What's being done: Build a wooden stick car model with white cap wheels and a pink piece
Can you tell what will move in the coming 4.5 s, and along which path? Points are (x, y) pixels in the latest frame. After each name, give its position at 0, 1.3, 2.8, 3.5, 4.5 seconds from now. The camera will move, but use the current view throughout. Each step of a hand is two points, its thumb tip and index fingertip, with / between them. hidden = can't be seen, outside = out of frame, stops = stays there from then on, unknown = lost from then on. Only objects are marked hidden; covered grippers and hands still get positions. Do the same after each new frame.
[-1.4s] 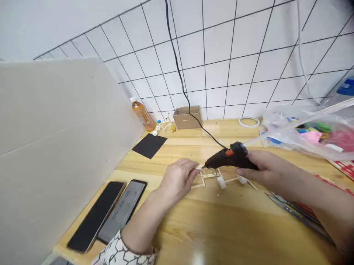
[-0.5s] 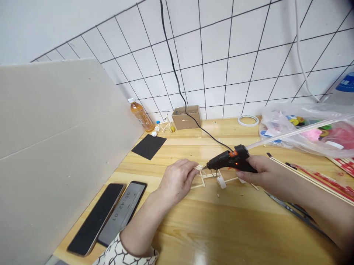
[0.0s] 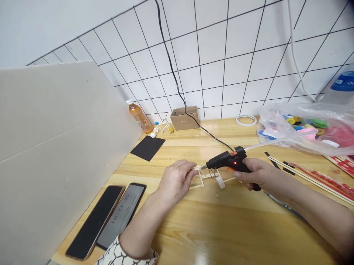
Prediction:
black hot glue gun: (230, 160) (230, 165) (231, 164) (232, 164) (238, 147)
right hand: (231, 175)/(232, 173) (230, 177)/(236, 180) (231, 177)/(238, 177) (232, 177)/(239, 177) (241, 161)/(243, 165)

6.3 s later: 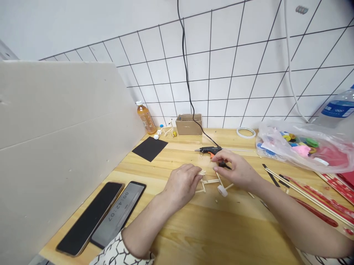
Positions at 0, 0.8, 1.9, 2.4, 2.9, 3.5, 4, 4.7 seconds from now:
right hand: (216, 167)/(212, 163) (206, 179)/(203, 173) (202, 178)/(205, 184) stops

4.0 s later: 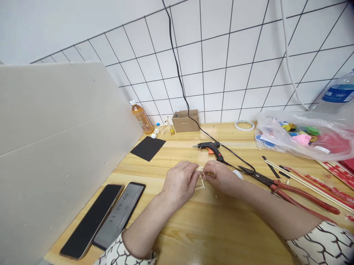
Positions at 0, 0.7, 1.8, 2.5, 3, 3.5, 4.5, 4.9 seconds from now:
stick axle with two white cap wheels: (237, 174) (237, 174) (237, 174) (237, 174) (237, 174) (227, 182) (226, 167) (222, 162)
right hand: (202, 175)/(205, 180) (202, 175)/(205, 180) (217, 160)/(209, 158) (214, 148)/(210, 154) (208, 151)/(204, 149) (231, 175)/(227, 178) (230, 169)/(231, 173) (227, 164)/(226, 168)

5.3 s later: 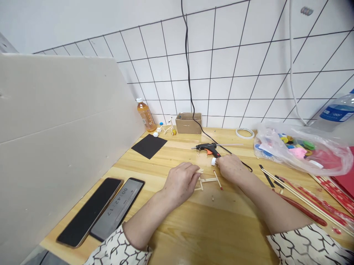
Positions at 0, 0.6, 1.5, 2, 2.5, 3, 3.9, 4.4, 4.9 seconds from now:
right hand: (223, 165)/(221, 169) (221, 165)/(220, 168) (213, 168)/(211, 170) (212, 172)/(209, 171) (211, 173)/(208, 171) (211, 173)/(209, 172) stops

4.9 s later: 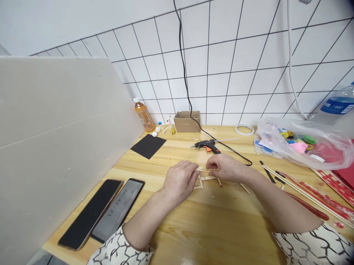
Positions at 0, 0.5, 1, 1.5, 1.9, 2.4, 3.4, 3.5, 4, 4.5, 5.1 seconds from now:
wooden stick car frame: (202, 178) (202, 178) (201, 179) (201, 179) (200, 177) (201, 173) (203, 167) (203, 168) stops
left hand: (197, 171)/(198, 172) (197, 171)/(198, 171) (197, 171)/(198, 171) (196, 171)/(198, 171) (195, 170)/(197, 170) (194, 166)/(197, 164) (195, 164)/(198, 161) stops
right hand: (211, 173)/(209, 172) (212, 174)/(210, 174) (210, 177)/(206, 178) (209, 176)/(206, 180) (208, 174)/(205, 179) (207, 169)/(205, 174) (215, 162)/(217, 169) stops

